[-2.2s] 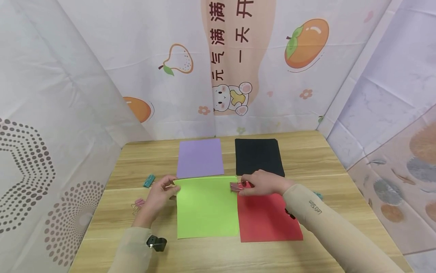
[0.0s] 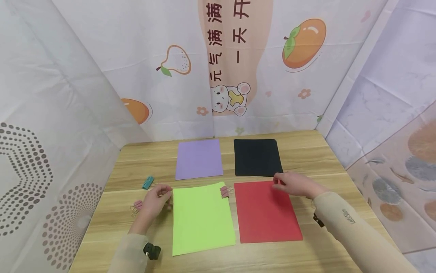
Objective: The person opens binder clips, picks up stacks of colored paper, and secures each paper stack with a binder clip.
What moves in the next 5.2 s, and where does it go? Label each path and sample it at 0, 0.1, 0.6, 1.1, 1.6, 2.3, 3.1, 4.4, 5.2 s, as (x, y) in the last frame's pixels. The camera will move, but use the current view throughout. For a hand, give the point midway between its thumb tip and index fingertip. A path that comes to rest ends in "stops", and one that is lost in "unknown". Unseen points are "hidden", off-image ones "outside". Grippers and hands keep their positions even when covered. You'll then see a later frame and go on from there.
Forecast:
left hand: (168, 193) (167, 193) (166, 191) (162, 189) (159, 185) (154, 180) (145, 179) (132, 201) (131, 211)

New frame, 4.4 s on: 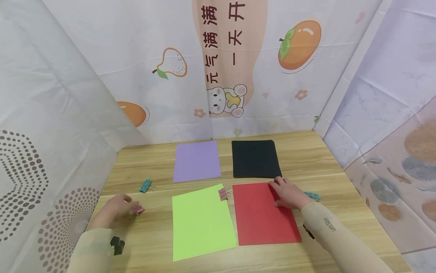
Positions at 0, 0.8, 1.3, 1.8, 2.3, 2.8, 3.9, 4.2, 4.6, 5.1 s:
pink binder clip: (139, 210) (140, 211) (139, 210) (139, 211) (140, 213) (139, 214) (143, 207) (143, 206) (145, 204) (148, 201)
left hand: (129, 205) (128, 215) (127, 215) (126, 218) (127, 216) (128, 215) (134, 207) (135, 206) (137, 204) (142, 203)

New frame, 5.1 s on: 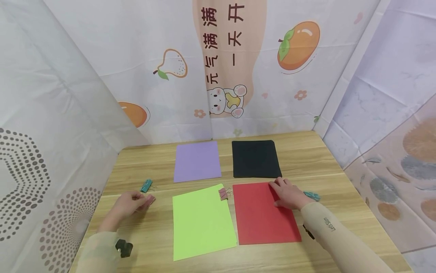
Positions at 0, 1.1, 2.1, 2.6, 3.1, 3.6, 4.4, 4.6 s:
left hand: (143, 202) (138, 206) (136, 215) (136, 213) (138, 208) (140, 209) (141, 212) (141, 213)

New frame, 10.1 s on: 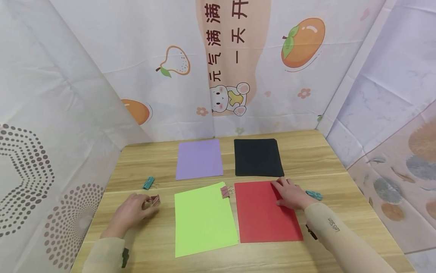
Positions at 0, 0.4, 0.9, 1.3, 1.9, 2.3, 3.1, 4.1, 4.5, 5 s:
pink binder clip: (154, 200) (153, 199) (155, 199) (157, 198) (160, 196) (163, 195) (170, 194) (175, 194) stops
left hand: (151, 208) (150, 209) (151, 209) (154, 206) (156, 202) (160, 200) (167, 200) (172, 199) stops
right hand: (274, 197) (274, 197) (274, 197) (274, 197) (274, 197) (273, 197) (276, 188) (268, 190) stops

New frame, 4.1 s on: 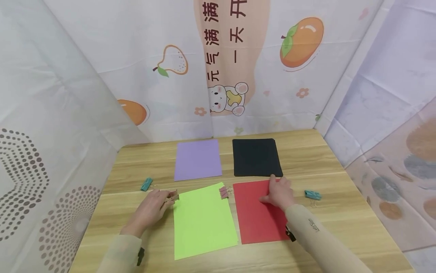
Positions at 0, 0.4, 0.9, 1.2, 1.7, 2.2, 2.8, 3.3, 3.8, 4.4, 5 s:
pink binder clip: (174, 196) (173, 196) (173, 197) (172, 197) (172, 197) (171, 197) (172, 198) (175, 197) (180, 196) (188, 193) (198, 193)
red paper stack: (264, 212) (263, 210) (264, 210) (264, 210) (264, 210) (264, 210) (266, 207) (266, 204) (263, 198) (257, 192) (254, 190)
left hand: (171, 201) (170, 201) (168, 203) (168, 204) (167, 204) (167, 204) (168, 204) (171, 202) (177, 200) (186, 198) (196, 198)
right hand: (267, 190) (264, 189) (265, 191) (266, 189) (274, 186) (278, 185) (279, 186) (277, 181) (279, 177) (276, 174) (274, 172)

